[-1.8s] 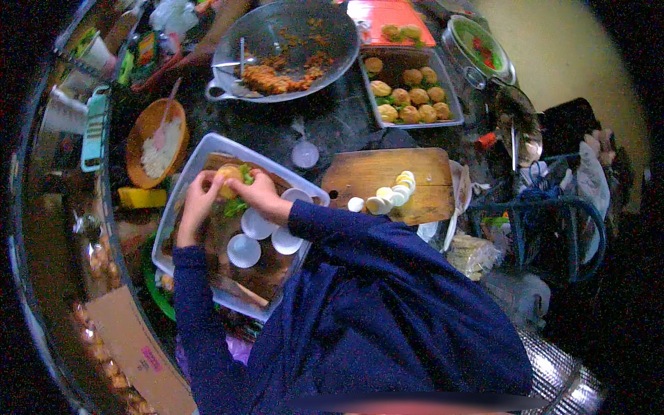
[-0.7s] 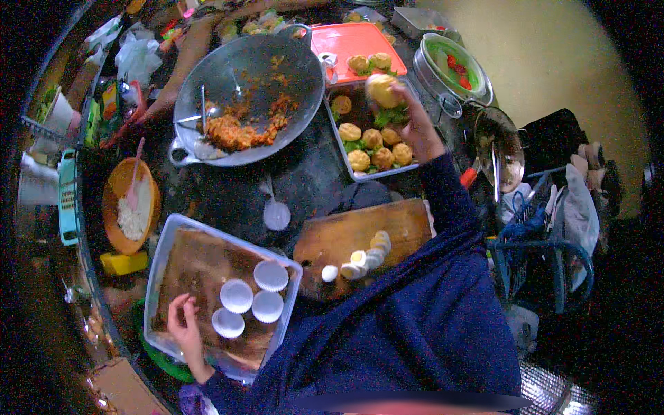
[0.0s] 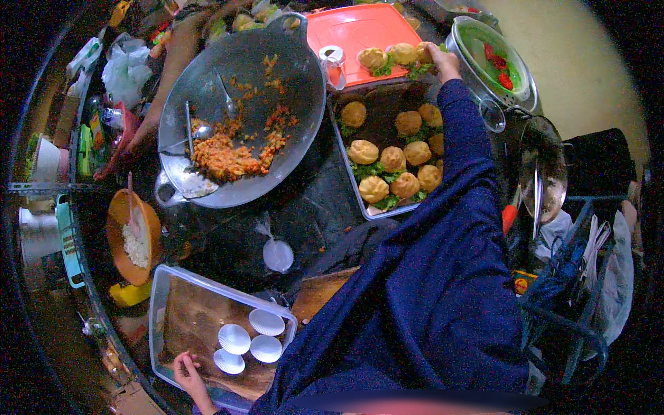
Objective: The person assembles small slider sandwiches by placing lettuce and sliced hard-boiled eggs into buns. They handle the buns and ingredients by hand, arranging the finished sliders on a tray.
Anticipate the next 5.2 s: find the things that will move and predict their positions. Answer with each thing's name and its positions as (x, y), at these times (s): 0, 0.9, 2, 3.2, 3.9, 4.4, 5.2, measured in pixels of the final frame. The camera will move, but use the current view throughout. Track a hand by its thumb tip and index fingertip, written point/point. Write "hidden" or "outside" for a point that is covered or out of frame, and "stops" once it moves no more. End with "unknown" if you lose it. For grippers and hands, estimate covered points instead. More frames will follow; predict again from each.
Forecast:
slider bun with lettuce: (354, 114) (354, 114) (354, 114) (354, 114) (356, 104) (257, 373) (266, 384)
white paper cupcake liner: (267, 322) (267, 322) (264, 313) (276, 337) (277, 333) (280, 323) (283, 347)
left hand: (184, 356)/(187, 354) (192, 358)/(192, 354) (247, 387)/(246, 385) (273, 341)/(267, 307) (264, 335)/(267, 305) (261, 326)/(265, 298) (257, 347)/(277, 326)
right hand: (422, 41)/(426, 51) (431, 64)/(430, 64) (261, 307)/(251, 300) (378, 105)/(394, 96) (351, 100)/(365, 98) (300, 333)/(282, 289) (295, 357)/(279, 341)

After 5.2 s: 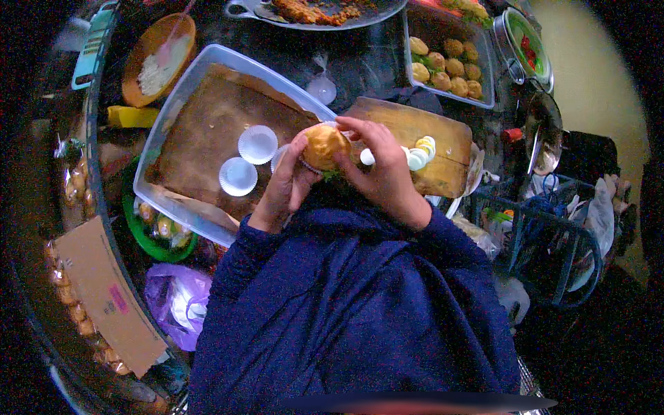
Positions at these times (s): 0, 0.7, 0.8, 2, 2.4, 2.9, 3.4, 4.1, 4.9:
slider bun with lettuce: (325, 147) (331, 153) (332, 153) (337, 158) (342, 163) (336, 166) (328, 164) (320, 154) (309, 150)
white paper cupcake liner: (323, 153) (325, 155) (325, 155) (333, 160) (337, 164) (333, 167) (326, 165) (319, 155) (308, 149)
hard-boiled egg slice: (389, 162) (389, 162) (389, 162) (397, 161) (376, 164) (358, 173) (351, 168) (342, 165) (323, 150)
left hand: (299, 138)/(322, 130) (344, 167)/(322, 126) (342, 166)/(322, 126) (333, 168)/(327, 138) (336, 173)/(330, 139) (350, 194)/(333, 143) (343, 190)/(324, 140) (321, 167)/(312, 133) (314, 160)/(297, 132)
right hand: (341, 156)/(341, 120) (418, 166)/(421, 155) (403, 170)/(407, 156) (395, 167)/(399, 156) (374, 168)/(372, 151) (356, 174)/(353, 159) (347, 170)/(347, 155) (343, 165)/(340, 154) (322, 151)/(323, 141)

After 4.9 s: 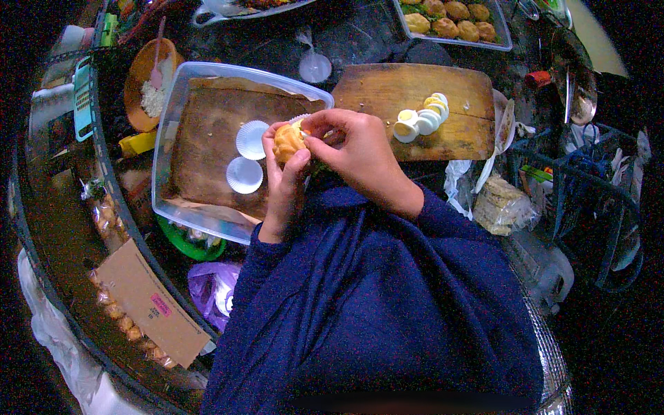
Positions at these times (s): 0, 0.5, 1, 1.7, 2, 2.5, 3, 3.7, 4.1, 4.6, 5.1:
slider bun with lettuce: (289, 142) (298, 142) (304, 128) outside outside outside outside stops
white paper cupcake liner: (297, 138) (305, 136) (312, 124) hidden hidden hidden hidden hidden hidden hidden hidden
white paper cupcake liner: (253, 140) (253, 140) (253, 140) (253, 140) (253, 140) (253, 140) (253, 140) (266, 141) (296, 136) (282, 126) (280, 122)
left hand: (302, 150)/(285, 122) (281, 136)/(282, 115) (286, 126)/(288, 104) (254, 99)/(257, 78) (222, 110)/(228, 95) (215, 109)/(225, 97) (189, 126)/(196, 109) (233, 124)/(246, 109) (274, 125)/(302, 112) (271, 116)/(286, 103) (269, 112)/(282, 101)
right hand: (310, 137)/(310, 126) (333, 116)/(326, 108) (303, 133)/(311, 93) outside outside outside outside (276, 121)/(280, 116) (368, 46)/(367, 34) outside (443, 5)/outside

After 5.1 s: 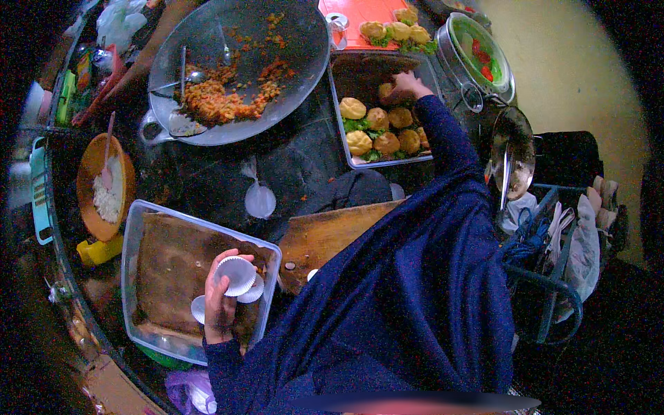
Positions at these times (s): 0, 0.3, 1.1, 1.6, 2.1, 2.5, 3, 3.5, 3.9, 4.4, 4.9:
slider bun with lettuce: (389, 92) (389, 84) (224, 338) (227, 327) (231, 319) (242, 311) (244, 309) (245, 304) (244, 307) (245, 311) (244, 314)
hard-boiled egg slice: (345, 281) (345, 281) (345, 281) (345, 281) (345, 281) (345, 281) (345, 281) (345, 281) (344, 271) (344, 275) (264, 299)
left hand: (226, 277)/(234, 250) (220, 273)/(230, 245) (221, 269)/(243, 254) (220, 272)/(243, 255) (255, 290)/(231, 255) (253, 291)/(237, 257) (253, 283)/(236, 253) (251, 286)/(237, 253) (250, 289)/(237, 254) (248, 293)/(238, 257) (251, 298)/(239, 258)
right hand: (386, 100)/(392, 78) (378, 90)/(387, 72) (249, 301)/(230, 269) (246, 296)/(218, 272) (263, 285)/(257, 260) (263, 276)/(263, 254) (258, 287)/(258, 260) (356, 269)/(358, 256) (345, 270)/(348, 263) (346, 276)/(349, 265) (268, 296)/(271, 282)

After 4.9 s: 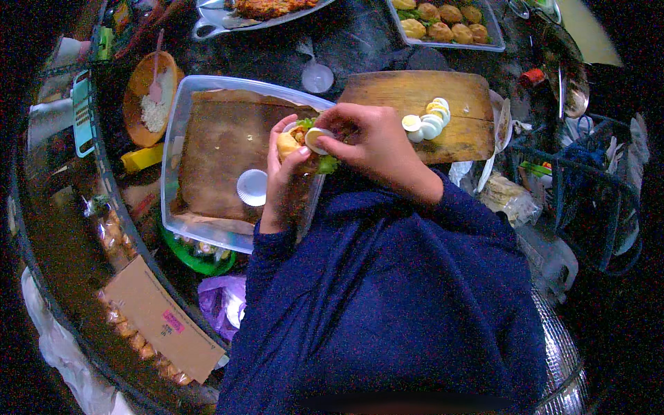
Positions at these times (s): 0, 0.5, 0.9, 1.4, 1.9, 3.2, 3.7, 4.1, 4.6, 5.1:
slider bun with lettuce: (294, 144) (293, 143) (293, 142) (301, 140) (308, 126) outside stops
white paper cupcake liner: (306, 163) (306, 163) (306, 163) (306, 163) (306, 163) (306, 163) (301, 159) (298, 152) (313, 138) (306, 142)
hard-boiled egg slice: (319, 141) (309, 144) (303, 137) hidden hidden hidden hidden hidden hidden hidden
left hand: (304, 146)/(294, 115) (304, 145)/(297, 115) (302, 144)/(299, 116) (291, 136)/(291, 117) (297, 127)/(297, 108) (224, 134)/(233, 117) (295, 149)/(289, 141) (285, 144)/(288, 125) (302, 135)/(300, 115) (283, 142)/(291, 102)
right hand: (324, 139)/(328, 127) (306, 139)/(303, 128) (304, 132)/(298, 122) (327, 110)/(324, 93) (307, 148)/(305, 105) outside (371, 131)/(364, 122) (449, 90)/(449, 80) (323, 136)/(327, 114) (316, 121)/(317, 112)

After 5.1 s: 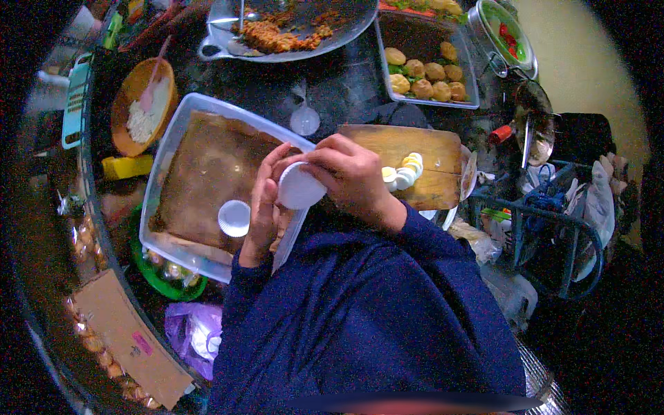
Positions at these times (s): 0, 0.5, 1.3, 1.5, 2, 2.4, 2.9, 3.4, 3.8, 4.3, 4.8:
slider bun with lettuce: (394, 56) (394, 56) (403, 40) (406, 29) (281, 170) (283, 179) (285, 182) (277, 183) stops
white paper cupcake liner: (302, 186) (293, 180) (284, 172) (288, 167) (293, 171) (293, 176) hidden hidden hidden hidden hidden
left hand: (279, 183)/(286, 144) (290, 165)/(294, 149) (273, 158)/(286, 143) (269, 153)/(289, 140) (266, 158)/(290, 146) (266, 160)/(290, 147) (265, 167)/(291, 159) (277, 169)/(279, 157) (273, 168)/(277, 159) (279, 173)/(281, 161) (279, 178)/(283, 160)
right hand: (308, 166)/(311, 158) (405, 53)/(412, 53) (399, 41)/(403, 43) (410, 29)/(400, 25) (299, 173)/(280, 142) (303, 175)/(284, 154) (326, 123)/(311, 92) (419, 175)/(420, 166) (411, 181)/(412, 170) (410, 181)/(413, 174) (405, 184)/(408, 177)

